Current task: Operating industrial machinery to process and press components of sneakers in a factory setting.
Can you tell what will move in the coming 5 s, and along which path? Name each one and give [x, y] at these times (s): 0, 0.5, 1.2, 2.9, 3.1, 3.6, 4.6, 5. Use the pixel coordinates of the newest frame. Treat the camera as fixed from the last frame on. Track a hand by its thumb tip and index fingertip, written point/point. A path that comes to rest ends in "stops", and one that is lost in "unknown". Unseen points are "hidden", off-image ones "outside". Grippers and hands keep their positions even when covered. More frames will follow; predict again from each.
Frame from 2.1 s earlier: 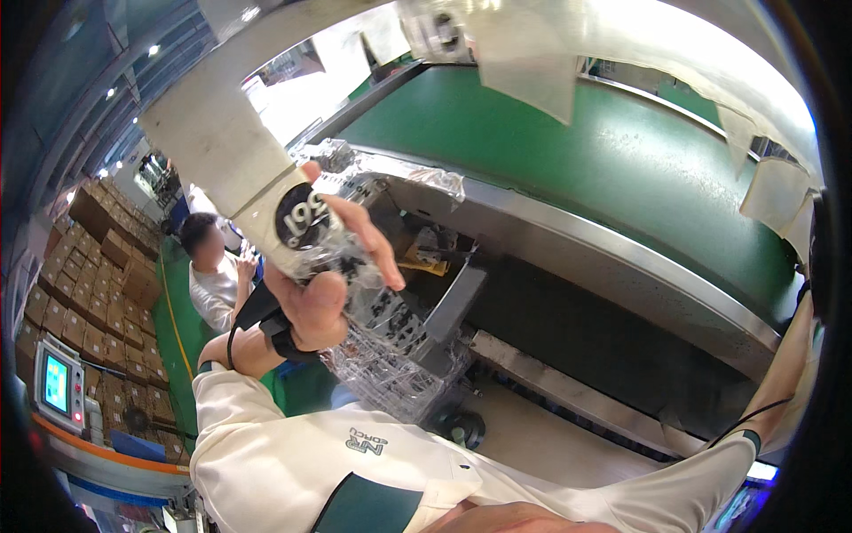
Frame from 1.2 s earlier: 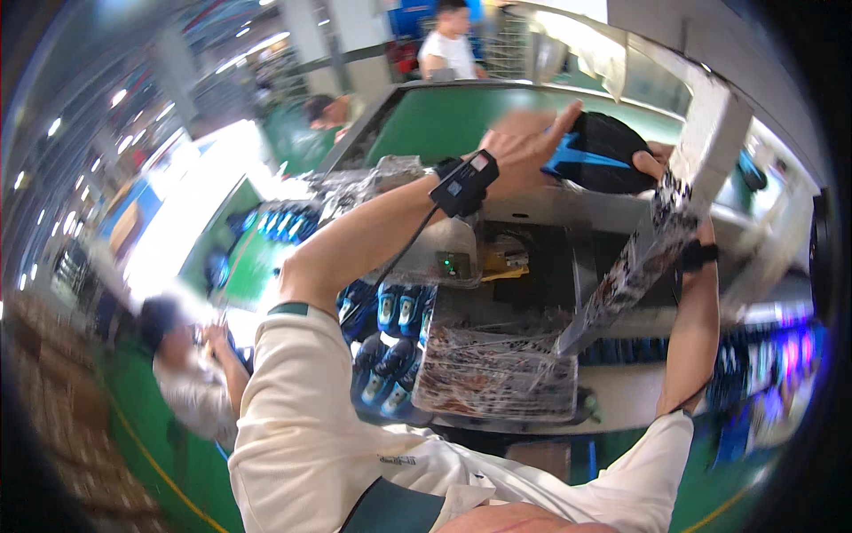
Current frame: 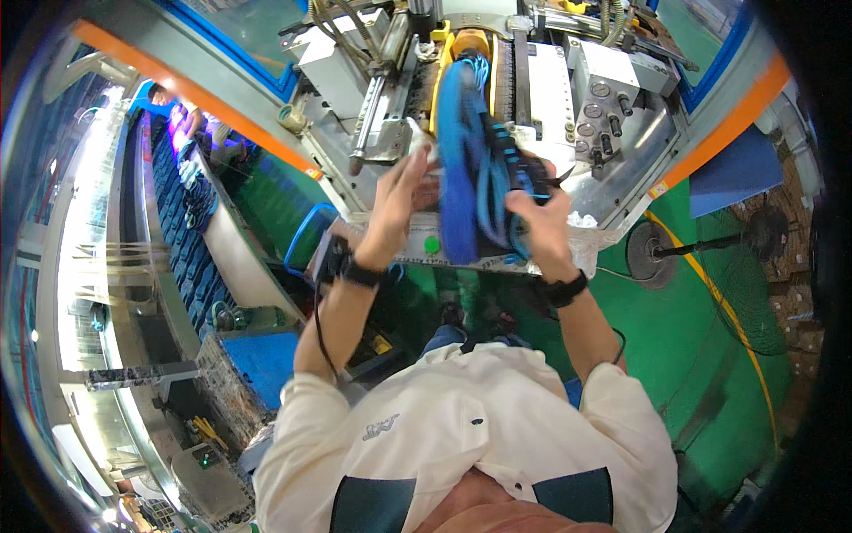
black and blue sneaker: [482, 167] [590, 116] [482, 91] hidden hidden hidden [509, 77] [462, 54]
black and blue sneaker: [474, 67] [450, 71] [290, 257] [335, 469] [333, 462] hidden hidden hidden
black and blue sneaker: [91, 250] [91, 250] [91, 250] [91, 250] [79, 241] [120, 312] [464, 146] [606, 131]
left hand: [418, 153]/[436, 156] [453, 79]/[442, 81] [283, 326]/[284, 319] [347, 465]/[356, 466] [347, 444]/[353, 450] [370, 411]/[372, 396] [439, 193]/[411, 137] [484, 60]/[463, 62]
right hand: [507, 197]/[520, 159] [603, 125]/[627, 110] [468, 69]/[491, 56] [91, 292]/[77, 286] [80, 286]/[64, 279] [131, 382]/[115, 376] [485, 188]/[492, 137] [612, 131]/[635, 114]

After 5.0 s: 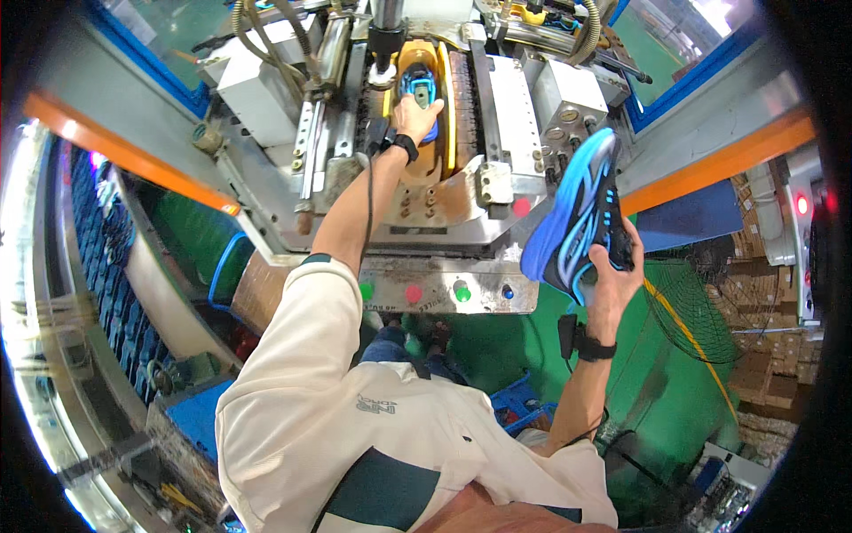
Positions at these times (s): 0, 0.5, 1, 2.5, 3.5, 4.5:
black and blue sneaker: [418, 93] [371, 145] [275, 393] [402, 471] [514, 501] [514, 501]
black and blue sneaker: [579, 217] [467, 75] [394, 116] hidden hidden [300, 112]
black and blue sneaker: hidden hidden hidden [120, 487] [196, 516] [447, 109]
left hand: [443, 103]/[417, 100] [339, 180]/[344, 178] [282, 442]/[278, 432] [374, 490]/[380, 495] [221, 527]/[197, 501] [315, 111]/[293, 115]
right hand: [595, 242]/[623, 219] [470, 54]/[491, 42] [385, 112]/[394, 93] [117, 476]/[102, 477] [231, 532]/outside [436, 107]/[454, 78]

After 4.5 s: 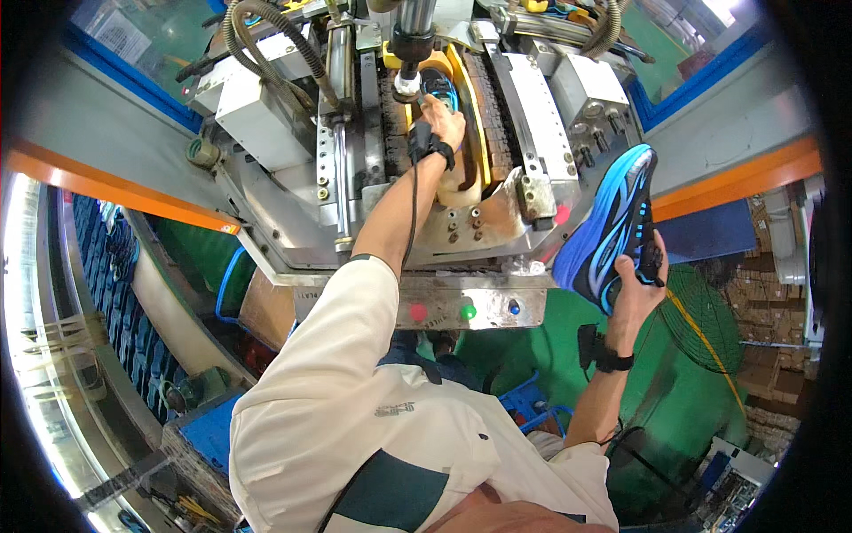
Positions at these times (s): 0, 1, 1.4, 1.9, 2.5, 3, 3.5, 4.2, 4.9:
black and blue sneaker: [438, 96] [387, 390] [446, 438] outside outside hidden hidden hidden hidden
black and blue sneaker: [612, 229] [458, 110] [458, 110] [458, 110] [458, 110] [458, 110] [458, 110] [458, 110] [387, 329]
black and blue sneaker: hidden hidden hidden hidden outside outside outside [507, 473] [388, 208]
left hand: [459, 109]/[429, 96] [401, 466]/[392, 461] [476, 524]/[470, 520] outside outside outside outside [432, 415]/[425, 386] [379, 387]/[375, 373]
right hand: [624, 255]/[652, 232] [422, 221]/[417, 216] [438, 323]/[424, 320] outside outside outside outside [521, 466]/[543, 441] [382, 193]/[384, 156]

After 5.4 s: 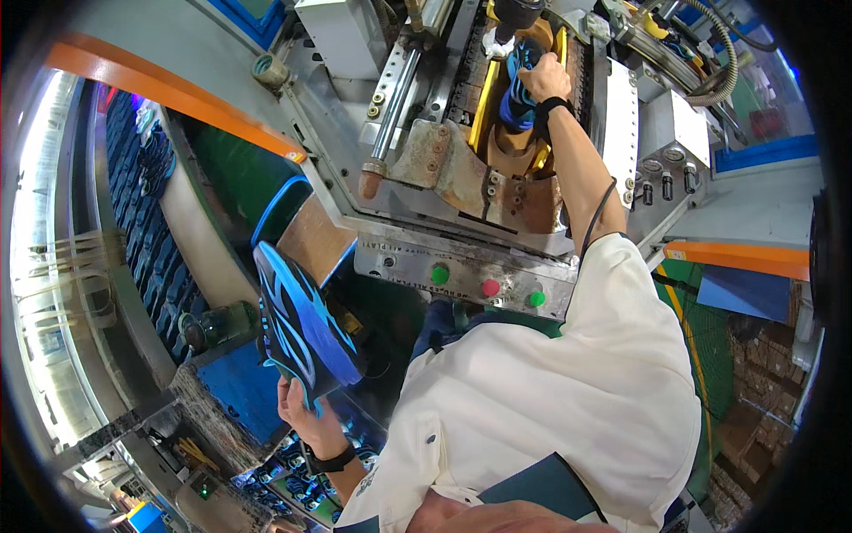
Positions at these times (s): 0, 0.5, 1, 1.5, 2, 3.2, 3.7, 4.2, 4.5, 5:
black and blue sneaker: [304, 324] [323, 361] [370, 443] [317, 491] [310, 493] [310, 480] [317, 469] hidden hidden hidden
black and blue sneaker: [523, 83] [496, 122] [529, 319] stops
left hand: [319, 393]/[295, 377] [344, 402]/[330, 391] [383, 451]/[381, 441] [337, 490]/[337, 487] [324, 495]/[327, 492] [315, 476]/[318, 476] [326, 452]/[328, 454] [379, 399]/[380, 391] [400, 345]/[403, 348] [371, 266]/[363, 266]
right hand: [529, 68]/[548, 62] [495, 79]/[502, 61] [435, 231]/[423, 218] outside outside outside outside outside outside outside

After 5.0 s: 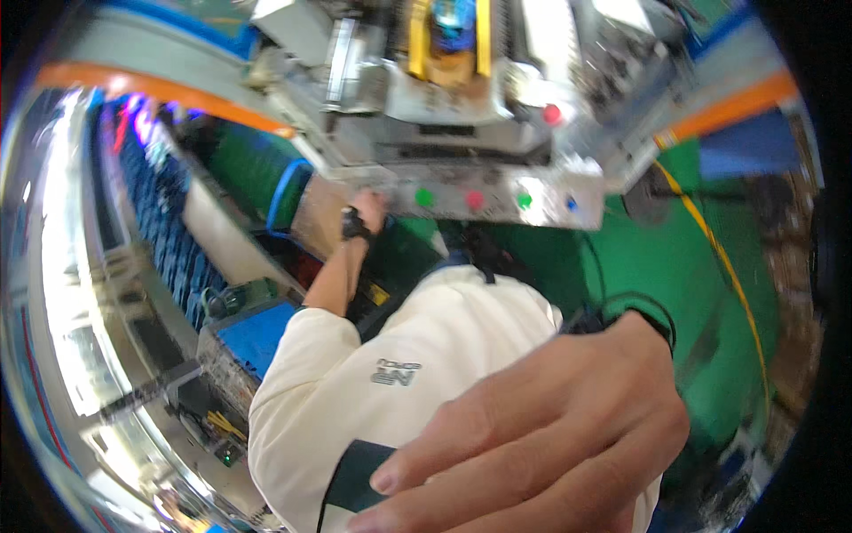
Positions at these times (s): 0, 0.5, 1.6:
left hand: [382, 194]/[376, 197] [417, 193]/[409, 202] [406, 208]/[398, 208]
right hand: outside outside/[258, 452] [570, 301]/[577, 291]

